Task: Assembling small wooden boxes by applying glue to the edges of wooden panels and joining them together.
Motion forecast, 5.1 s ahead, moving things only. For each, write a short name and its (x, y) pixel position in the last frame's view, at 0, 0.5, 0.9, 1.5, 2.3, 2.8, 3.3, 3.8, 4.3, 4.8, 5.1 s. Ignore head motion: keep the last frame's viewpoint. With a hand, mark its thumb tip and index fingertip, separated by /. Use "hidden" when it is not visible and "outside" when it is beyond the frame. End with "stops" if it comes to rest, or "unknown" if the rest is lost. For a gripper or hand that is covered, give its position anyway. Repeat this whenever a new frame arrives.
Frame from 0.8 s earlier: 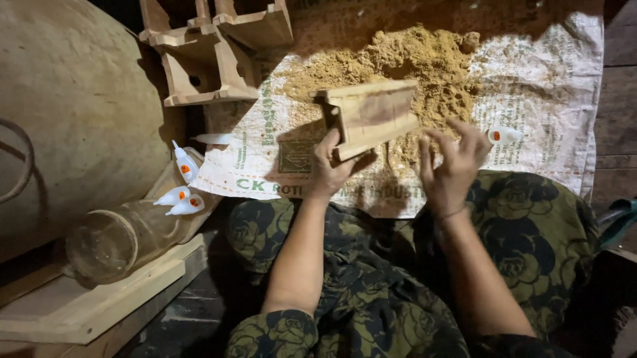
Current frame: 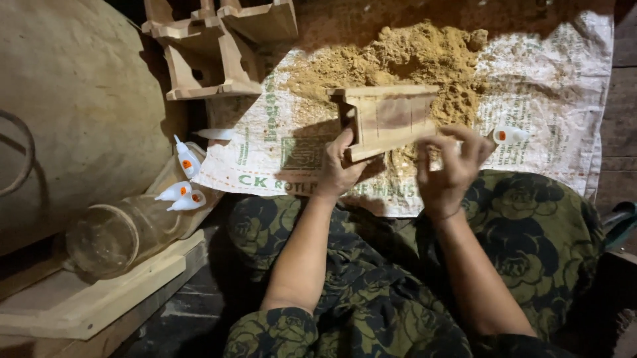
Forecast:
small wooden box: (388, 119) (393, 122) (395, 122) (393, 122) (388, 121) (383, 118) (386, 120) (368, 110) stops
small white glue bottle: (510, 136) (510, 136) (510, 136) (510, 136) (510, 136) (510, 136) (510, 136) (510, 136) (508, 137) (436, 148) (382, 160)
left hand: (378, 153)/(371, 133) (387, 172)/(378, 136) (381, 156)/(381, 133) (380, 159)/(378, 133) (368, 150)/(369, 133) (372, 152)/(365, 128) (374, 160)/(366, 138) (366, 148)/(355, 134) (370, 145)/(359, 126) (366, 146)/(354, 127) (380, 152)/(361, 127)
right hand: (423, 137)/(424, 141) (365, 170)/(364, 161) (361, 175)/(359, 160) (363, 174)/(361, 151) (376, 171)/(374, 155) (388, 166)/(390, 158) (436, 135)/(450, 117) (538, 153)/(581, 132) (497, 133)/(504, 148) (430, 156)/(439, 137) (383, 168)/(391, 151)

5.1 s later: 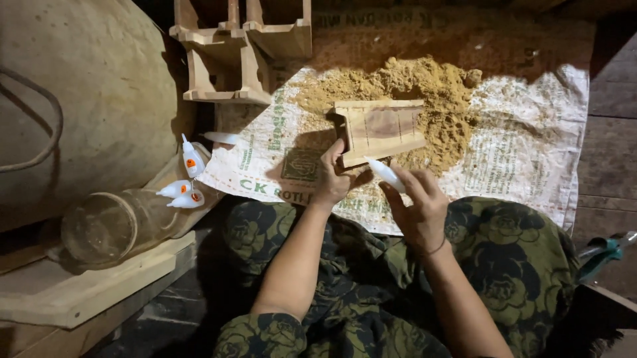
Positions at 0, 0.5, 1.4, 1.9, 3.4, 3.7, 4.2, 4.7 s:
small white glue bottle: (386, 175) (372, 181) (370, 182) (369, 182) (394, 175) (400, 172) (410, 170) (419, 168)
left hand: (383, 168)/(367, 143) (366, 162)/(362, 140) (350, 171)/(353, 140) (352, 170)/(354, 141) (375, 160)/(370, 143) (377, 164)/(370, 144) stops
right hand: (385, 183)/(394, 168) (375, 184)/(379, 174) (373, 187)/(376, 176) (373, 186)/(375, 177) (392, 180)/(397, 173) (399, 176)/(405, 172) (410, 174)/(413, 168) (418, 171)/(423, 166)

